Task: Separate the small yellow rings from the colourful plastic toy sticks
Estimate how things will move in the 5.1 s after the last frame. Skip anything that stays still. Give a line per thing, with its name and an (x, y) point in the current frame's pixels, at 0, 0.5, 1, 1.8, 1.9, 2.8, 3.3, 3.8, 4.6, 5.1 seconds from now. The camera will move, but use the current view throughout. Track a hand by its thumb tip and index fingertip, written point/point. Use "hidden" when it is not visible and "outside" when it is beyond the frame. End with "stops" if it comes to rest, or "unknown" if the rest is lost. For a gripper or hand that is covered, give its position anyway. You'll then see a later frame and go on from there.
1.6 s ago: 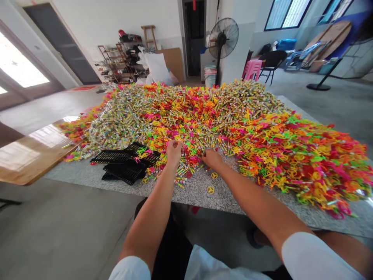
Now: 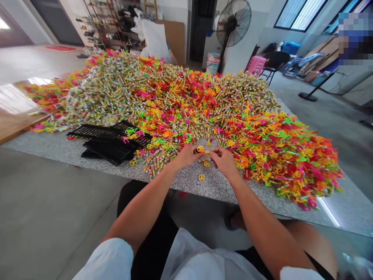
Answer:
yellow plastic ring piece: (200, 149) (203, 152) (208, 158) (261, 129) hidden hidden hidden hidden hidden hidden
striped toy stick: (210, 152) (211, 156) (214, 160) (264, 132) hidden hidden hidden hidden hidden hidden
pink and green ring piece: hidden hidden hidden hidden hidden (175, 130) (188, 134) (199, 140) (201, 142) (201, 144)
striped toy stick: hidden hidden hidden hidden hidden hidden (202, 140) (202, 146) (198, 150) (198, 151)
left hand: (205, 154)/(202, 155) (206, 158)/(202, 159) (209, 161)/(207, 163) (185, 137)/(184, 137) (188, 140)/(184, 136) (179, 130)/(176, 132) (187, 134)/(185, 133) (196, 140)/(193, 142) (196, 141)/(193, 145) (197, 142)/(195, 146)
right hand: (211, 153)/(211, 154) (211, 152)/(212, 154) (215, 159)/(217, 157) (265, 122)/(261, 123) (244, 127)/(242, 128) (195, 138)/(197, 136) (204, 141)/(204, 140) (202, 145)/(203, 145) (199, 150)/(199, 146) (199, 152)/(198, 148)

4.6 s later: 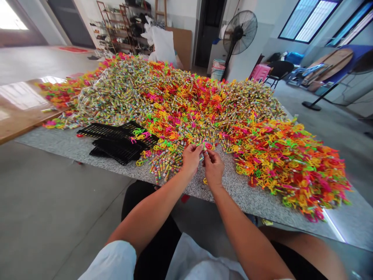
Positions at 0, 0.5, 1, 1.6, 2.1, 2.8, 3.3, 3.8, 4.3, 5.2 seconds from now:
orange-yellow plastic ring piece: hidden hidden hidden hidden hidden hidden (213, 147) (215, 154) (215, 155) (218, 156)
striped toy stick: hidden hidden hidden (208, 144) (227, 163) (229, 163) (228, 162) (222, 158) (219, 158) (222, 161)
left hand: (203, 145)/(200, 148) (204, 146)/(202, 149) (186, 134)/(186, 131) (186, 132)/(188, 132) (181, 125)/(177, 123) (187, 134)/(190, 132) (212, 147)/(207, 147) (215, 155)/(214, 153) (216, 153)/(214, 156) (219, 158)/(215, 163)

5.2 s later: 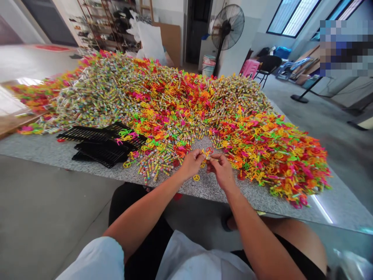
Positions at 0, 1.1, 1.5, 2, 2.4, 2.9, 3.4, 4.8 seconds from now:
orange-yellow plastic ring piece: (206, 153) (225, 145) hidden hidden hidden hidden hidden hidden
striped toy stick: (210, 158) (232, 147) hidden hidden hidden hidden hidden hidden
red and green ring piece: hidden hidden hidden hidden hidden (189, 141) (199, 147) (196, 147)
left hand: (206, 155)/(203, 160) (199, 151)/(199, 150) (187, 141)/(189, 141) (185, 144)/(182, 142) (184, 145)/(182, 141) (191, 138)/(188, 141) (199, 146)/(196, 148) (205, 150)/(203, 156)
right hand: (212, 158)/(213, 157) (227, 146)/(232, 147) (219, 144)/(218, 142) (192, 140)/(194, 140) (193, 145)/(196, 144) (201, 156)/(201, 154) (205, 157)/(204, 155) (206, 159)/(202, 151)

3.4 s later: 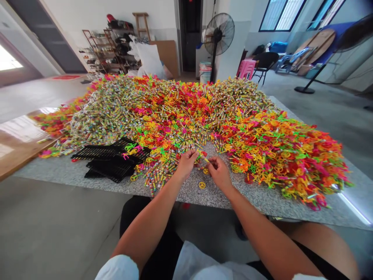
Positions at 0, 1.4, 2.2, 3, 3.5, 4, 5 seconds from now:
orange-yellow plastic ring piece: hidden hidden hidden hidden hidden (165, 142) (204, 153)
striped toy stick: hidden hidden hidden hidden hidden (202, 158) (217, 151)
left hand: (200, 153)/(199, 155) (207, 157)/(206, 162) (168, 153)/(165, 149) (161, 144)/(161, 142) (169, 148)/(166, 146) (164, 144)/(164, 139) (202, 156)/(204, 159)
right hand: (208, 163)/(208, 162) (210, 166)/(205, 157) (215, 164)/(213, 163) (187, 148)/(183, 144) (188, 148)/(187, 146) (203, 164)/(204, 161) (215, 154)/(214, 151)

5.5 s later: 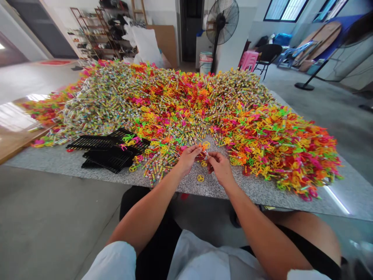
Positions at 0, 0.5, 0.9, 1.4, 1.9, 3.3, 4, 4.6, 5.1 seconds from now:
orange-yellow plastic ring piece: (205, 145) (208, 146) (207, 146) (207, 150) (210, 152) hidden hidden hidden hidden
green and yellow ring piece: hidden hidden hidden hidden hidden hidden (145, 135) (200, 141) (204, 146)
left hand: (202, 148)/(203, 151) (206, 150)/(206, 152) (206, 151)/(205, 154) (208, 154)/(209, 153) (211, 155)/(211, 159) (161, 148)/(158, 141) (152, 135)/(149, 137) (198, 145)/(198, 146) (201, 151)/(202, 151)
right hand: (207, 156)/(207, 155) (212, 155)/(210, 156) (213, 155)/(211, 154) (212, 154)/(211, 155) (213, 156)/(216, 157) (208, 156)/(206, 154) (194, 151)/(194, 150) (210, 149)/(207, 152) (210, 154)/(208, 152)

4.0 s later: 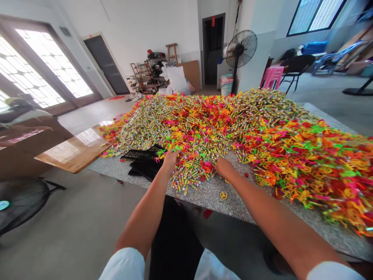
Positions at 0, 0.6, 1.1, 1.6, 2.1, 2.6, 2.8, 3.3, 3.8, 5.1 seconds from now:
green and yellow ring piece: (177, 149) (223, 156) (227, 161) (227, 162) (227, 166) (231, 169) (232, 170) (288, 123) hidden hidden
striped toy stick: hidden (227, 167) (229, 168) (230, 170) (228, 174) (232, 178) (234, 178) (293, 138) hidden hidden
left hand: (181, 150)/(179, 151) (221, 160)/(221, 160) (224, 165)/(225, 166) (225, 166)/(225, 168) (227, 168)/(225, 174) (230, 171)/(226, 177) (231, 172)/(229, 178) (208, 160)/(208, 157) (210, 166)/(209, 161) (218, 159)/(219, 159)
right hand: (217, 166)/(217, 165) (233, 164)/(230, 167) (233, 169)/(231, 167) (233, 169)/(232, 168) (230, 174)/(230, 175) (231, 176)/(234, 177) (232, 176)/(234, 177) (290, 137)/(288, 135) (223, 158)/(222, 159) (225, 165)/(226, 165)

